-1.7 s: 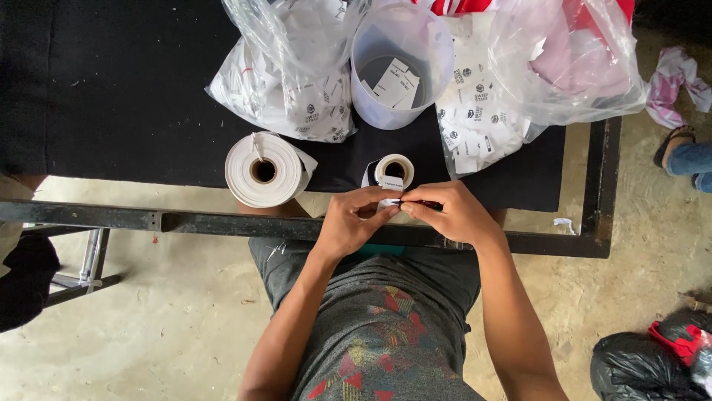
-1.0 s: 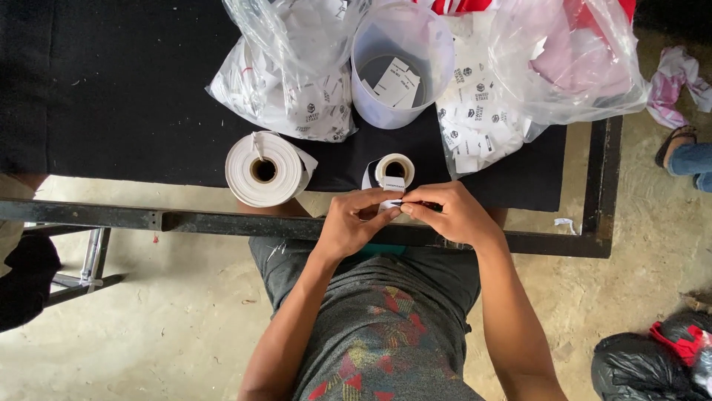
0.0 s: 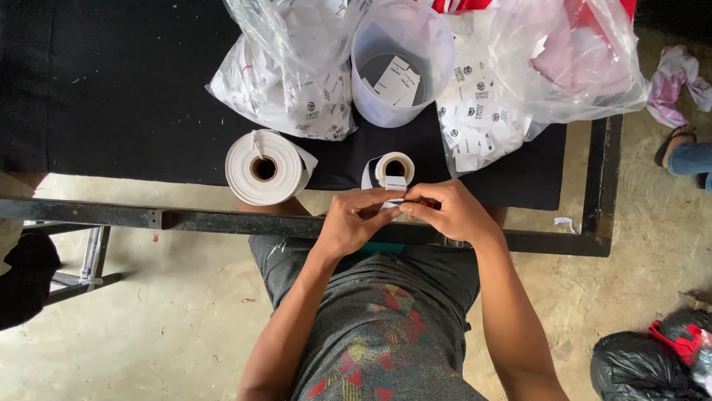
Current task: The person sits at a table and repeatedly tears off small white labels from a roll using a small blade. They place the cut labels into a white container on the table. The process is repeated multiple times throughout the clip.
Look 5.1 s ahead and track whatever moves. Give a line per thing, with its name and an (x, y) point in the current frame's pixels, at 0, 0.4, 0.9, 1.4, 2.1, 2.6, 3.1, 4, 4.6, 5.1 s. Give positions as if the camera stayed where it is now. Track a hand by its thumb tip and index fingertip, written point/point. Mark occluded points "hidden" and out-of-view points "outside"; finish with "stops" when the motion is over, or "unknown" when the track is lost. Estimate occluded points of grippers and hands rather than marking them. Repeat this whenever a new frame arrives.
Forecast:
left hand: (402, 212)/(409, 192) (404, 211)/(408, 189) (397, 214)/(391, 182) (395, 202)/(379, 214) (388, 204)/(386, 180) (385, 201)/(388, 183) (393, 203)/(394, 183) (399, 213)/(405, 188) (402, 221)/(410, 192) (402, 221)/(412, 193)
right hand: (406, 205)/(397, 206) (406, 205)/(400, 205) (393, 200)/(390, 200) (401, 186)/(401, 189) (400, 197)/(397, 194) (413, 196)/(406, 185) (411, 206)/(405, 192) (414, 209)/(406, 204) (414, 210)/(405, 210) (418, 209)/(408, 211)

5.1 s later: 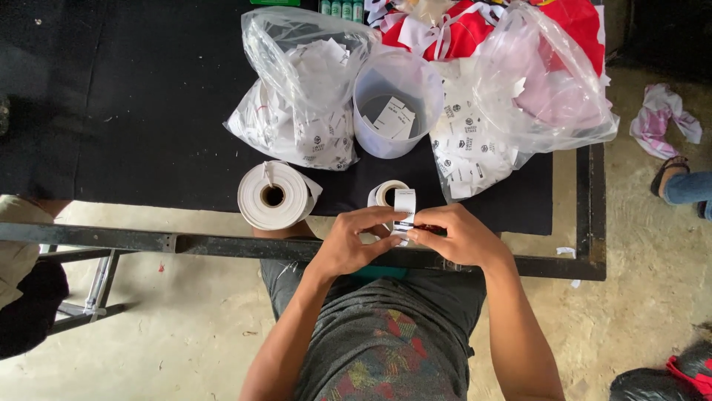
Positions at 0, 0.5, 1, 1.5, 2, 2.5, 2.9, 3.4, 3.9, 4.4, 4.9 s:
white label with black stripe: hidden hidden hidden hidden hidden hidden (393, 225) (401, 160) (409, 157) (403, 90) (398, 113)
left hand: (401, 240)/(409, 214) (401, 238)/(408, 213) (401, 237)/(408, 211) (400, 238)/(407, 210) (400, 237)/(405, 210) (401, 239)/(407, 211) (395, 227)/(401, 200) (400, 157)/(410, 142) (408, 169)/(399, 171) (403, 104)/(410, 89) (407, 103)/(416, 89)
right hand: (416, 232)/(406, 234) (416, 231)/(408, 237) (416, 229)/(408, 235) (415, 227)/(410, 234) (415, 229)/(409, 232) (414, 229)/(410, 237) (415, 229)/(410, 224) (401, 228)/(406, 217) stops

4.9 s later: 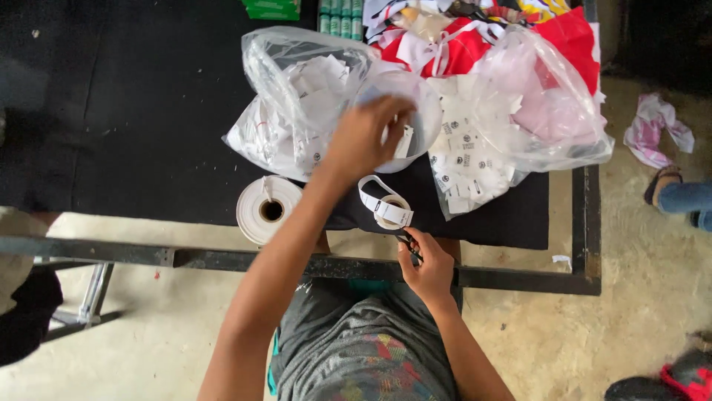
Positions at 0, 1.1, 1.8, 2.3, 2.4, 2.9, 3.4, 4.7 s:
small thread snips: (411, 246) (383, 235) (380, 243) (385, 241) (386, 243) (399, 240) (424, 241) (409, 246)
left hand: (405, 123)/(414, 110) (376, 229)/(371, 248) (377, 231)/(369, 247) (379, 231)/(371, 249) (379, 233)/(369, 252) (404, 242)/(396, 246) (364, 208)/(372, 189) (359, 226)/(362, 224)
right hand: (399, 243)/(404, 232) (389, 247)/(384, 221) (343, 367)/(345, 364) unknown

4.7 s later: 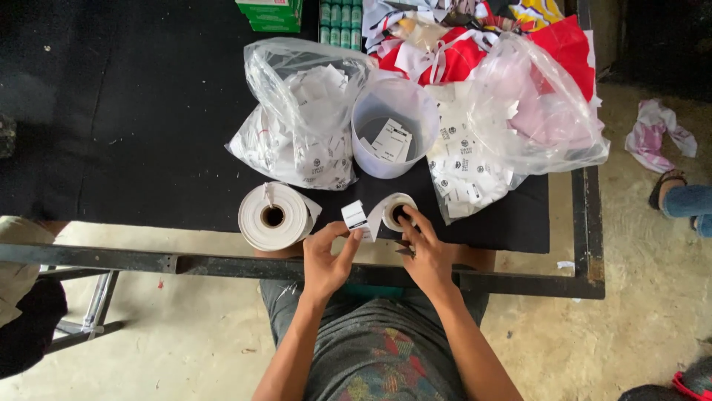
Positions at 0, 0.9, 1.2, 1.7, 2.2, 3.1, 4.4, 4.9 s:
left hand: (358, 229)/(361, 228) (384, 245)/(390, 221) (385, 240)/(389, 223) (377, 233)/(377, 217) (384, 239)/(387, 226) stops
right hand: (403, 237)/(398, 221) (388, 234)/(384, 239) (390, 239)/(384, 242) (394, 243)/(392, 239) (399, 247)/(392, 231) (402, 240)/(388, 236) (396, 241)/(384, 230) (396, 242)/(383, 231)

